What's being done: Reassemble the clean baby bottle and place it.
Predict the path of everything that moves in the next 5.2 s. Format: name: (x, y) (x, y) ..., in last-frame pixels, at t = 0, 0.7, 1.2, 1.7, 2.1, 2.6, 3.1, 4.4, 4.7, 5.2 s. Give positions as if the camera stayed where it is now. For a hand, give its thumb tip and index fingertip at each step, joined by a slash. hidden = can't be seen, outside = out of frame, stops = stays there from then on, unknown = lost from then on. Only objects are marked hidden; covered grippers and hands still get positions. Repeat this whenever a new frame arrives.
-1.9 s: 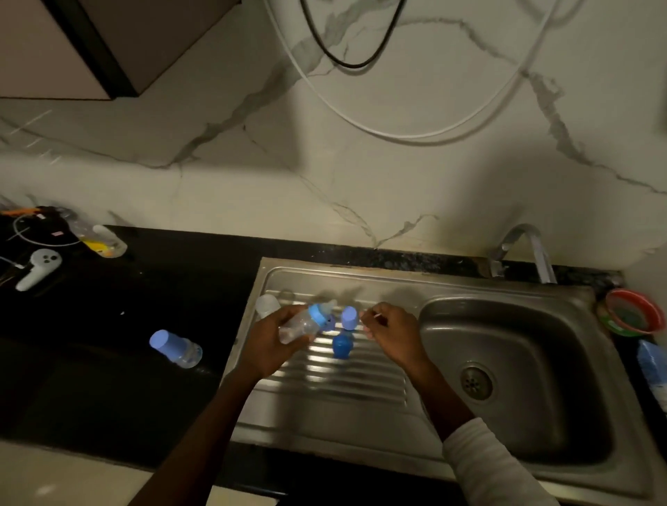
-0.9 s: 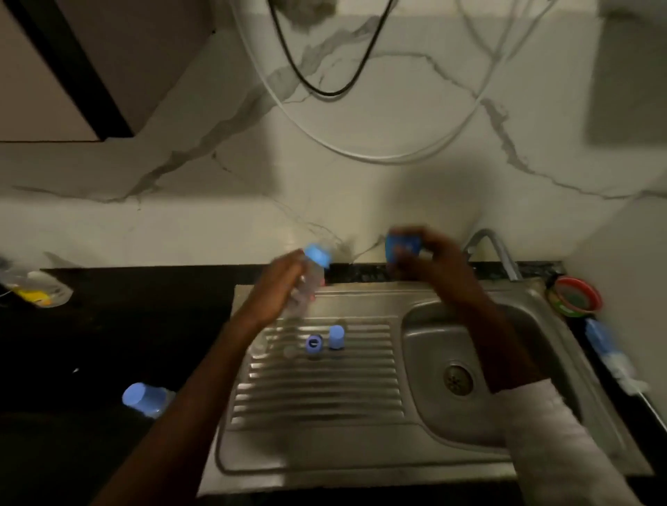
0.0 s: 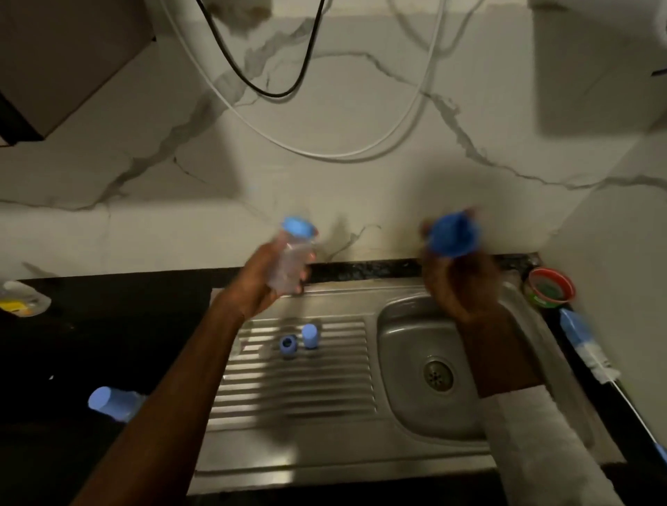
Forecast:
clear baby bottle with bright blue collar: (291, 256) (336, 347) (328, 346) (272, 353) (190, 363) (148, 373) (155, 371) stops
dark blue bottle cap: (453, 236) (371, 341) (358, 341) (290, 335) (185, 341) (139, 358) stops
periwinkle bottle screw ring: (288, 345) (288, 345) (288, 345) (288, 345) (288, 345) (288, 345) (288, 345) (306, 337) (345, 261) (392, 339)
clear silicone bottle nipple: hidden hidden hidden hidden hidden hidden hidden (272, 348) (292, 268) hidden
left hand: (300, 245)/(321, 249) (357, 359)/(349, 335) (351, 355)/(342, 333) (288, 351)/(285, 336) (198, 366)/(191, 345) (133, 406)/(111, 387) (142, 397)/(88, 373) (276, 349)/(274, 349) (289, 264)/(297, 274) (322, 322)/(316, 333)
right hand: (445, 242)/(418, 218) (372, 344)/(369, 326) (352, 347)/(351, 327) (281, 340)/(282, 323) (176, 367)/(183, 336) (144, 376)/(131, 347) (150, 370)/(142, 333) (298, 342)/(297, 331) (335, 268)/(333, 258) (387, 345)/(390, 343)

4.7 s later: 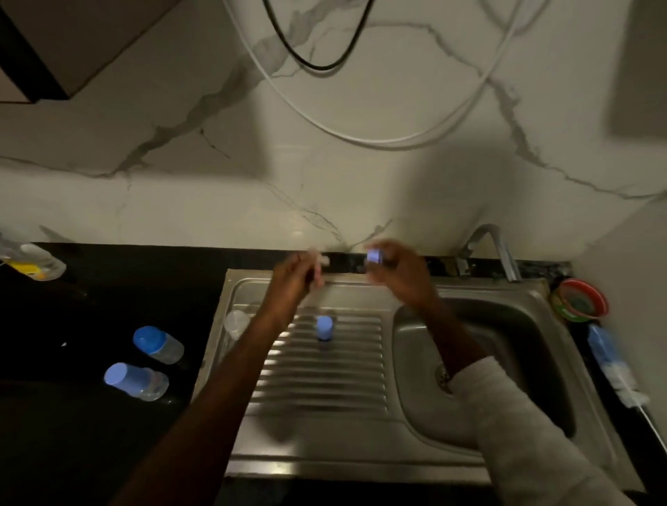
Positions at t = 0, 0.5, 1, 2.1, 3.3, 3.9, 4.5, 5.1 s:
clear baby bottle body: (237, 324) (237, 324) (237, 324) (237, 324) (237, 324) (237, 324) (237, 324) (251, 320)
periwinkle bottle screw ring: (373, 257) (414, 342) (403, 291) (386, 319) (373, 319) (373, 315) (373, 323) (401, 335)
clear silicone bottle nipple: (322, 261) hidden hidden (371, 314) (381, 323) (381, 319) (382, 321) hidden
left hand: (316, 255)/(324, 266) (343, 318)/(335, 327) (348, 300)/(340, 304) (371, 314)/(369, 317) (382, 322)/(376, 330) (376, 312)/(367, 328) (372, 317)/(373, 325) (266, 327)/(260, 304)
right hand: (364, 264)/(362, 253) (408, 347)/(410, 345) (399, 302)/(394, 286) (385, 325)/(391, 304) (384, 322)/(383, 319) (386, 317)/(387, 325) (366, 337)/(364, 311) (392, 334)/(399, 338)

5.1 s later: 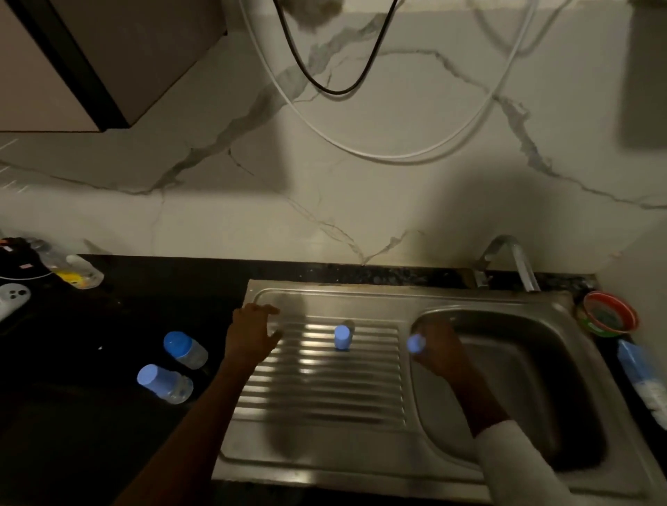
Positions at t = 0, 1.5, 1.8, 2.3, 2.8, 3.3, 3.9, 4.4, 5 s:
clear baby bottle body: (270, 327) (320, 227) (298, 293) (303, 323) (347, 230) (383, 325) (391, 333) (391, 326) (386, 329)
periwinkle bottle screw ring: (416, 343) (487, 197) (410, 328) (422, 353) (479, 215) (408, 337) (416, 336) (416, 329) (411, 334)
clear silicone bottle nipple: hidden (485, 199) (483, 205) (481, 212) (479, 219) (423, 339) hidden hidden hidden
left hand: (284, 333)/(279, 311) (316, 231)/(327, 205) (310, 308)/(312, 281) (301, 337)/(309, 309) (343, 234)/(344, 227) (376, 333)/(366, 307) (404, 348)/(399, 316) (402, 344)/(397, 307) (396, 344)/(393, 308)
right hand: (406, 342)/(415, 346) (471, 203)/(458, 173) (397, 330)/(404, 329) (410, 348)/(417, 350) (470, 219)/(457, 202) (403, 343)/(405, 323) (414, 329)/(411, 328) (422, 311)/(413, 333) (412, 321)/(407, 336)

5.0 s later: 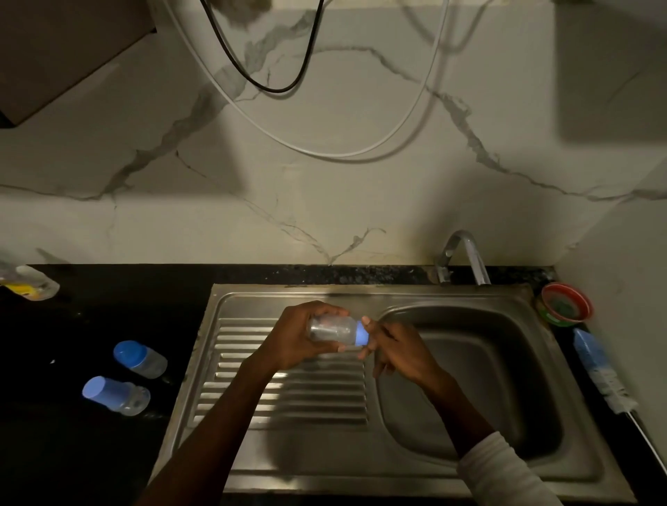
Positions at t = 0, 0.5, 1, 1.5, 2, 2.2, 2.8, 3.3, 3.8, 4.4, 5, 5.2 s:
clear baby bottle body: (332, 330) (327, 340) (238, 333) (220, 336) (183, 200) (245, 339) (257, 312) (220, 214) (225, 203) (291, 329) (307, 326) (306, 326)
periwinkle bottle screw ring: (362, 334) (357, 341) (264, 329) (241, 339) (185, 168) (236, 362) (250, 334) (229, 184) (250, 177) (321, 324) (335, 323) (334, 321)
clear silicone bottle nipple: hidden hidden (278, 327) (242, 260) (187, 158) (195, 160) (218, 166) (236, 170) (261, 169) (337, 320) hidden hidden
periwinkle bottle cap: (305, 339) (305, 339) (305, 339) (301, 344) (462, 154) (380, 380) (362, 335) (476, 179) (446, 137) (369, 318) (354, 321) (353, 318)
left hand: (346, 344)/(344, 308) (341, 352)/(340, 318) (258, 341)/(246, 321) (234, 346)/(229, 323) (167, 170)/(209, 179) (248, 358)/(257, 330) (265, 324)/(260, 305) (202, 195)/(243, 200) (201, 175)/(232, 187) (304, 339)/(294, 315) (315, 331)/(312, 311) (316, 333)/(313, 314)
right hand: (362, 321)/(360, 336) (357, 325)/(348, 340) (288, 331)/(291, 304) (299, 338)/(299, 338) (421, 158)/(400, 151) (360, 344)/(374, 334) (341, 309)/(346, 307) (427, 188)/(405, 173) (450, 159)/(426, 134) (364, 322)/(365, 307) (349, 322)/(349, 306) (348, 319)/(349, 300)

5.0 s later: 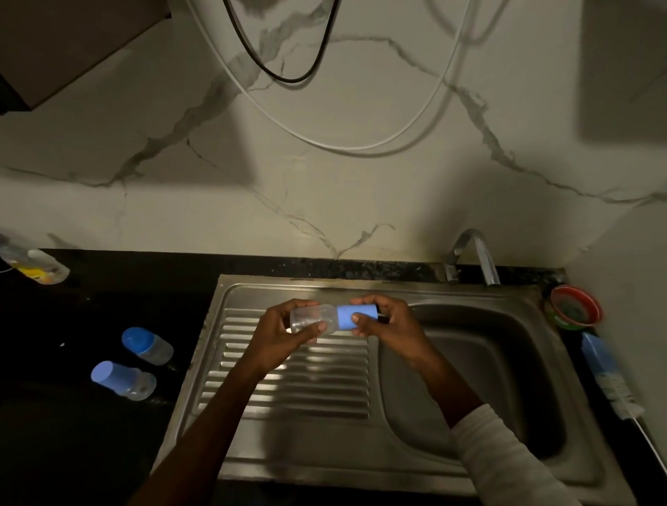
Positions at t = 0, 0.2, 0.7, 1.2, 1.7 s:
clear baby bottle body: (314, 319) (312, 319) (285, 330) (189, 320) (165, 325)
periwinkle bottle cap: (361, 316) (359, 313) (300, 305) (178, 302) (158, 307)
left hand: (321, 325)/(319, 304) (322, 327)/(319, 307) (295, 338)/(283, 320) (131, 361)/(92, 325) (119, 376)/(110, 361)
right hand: (355, 317)/(356, 301) (354, 314)/(356, 295) (285, 336)/(293, 313) (185, 325)/(197, 295) (164, 327)/(173, 309)

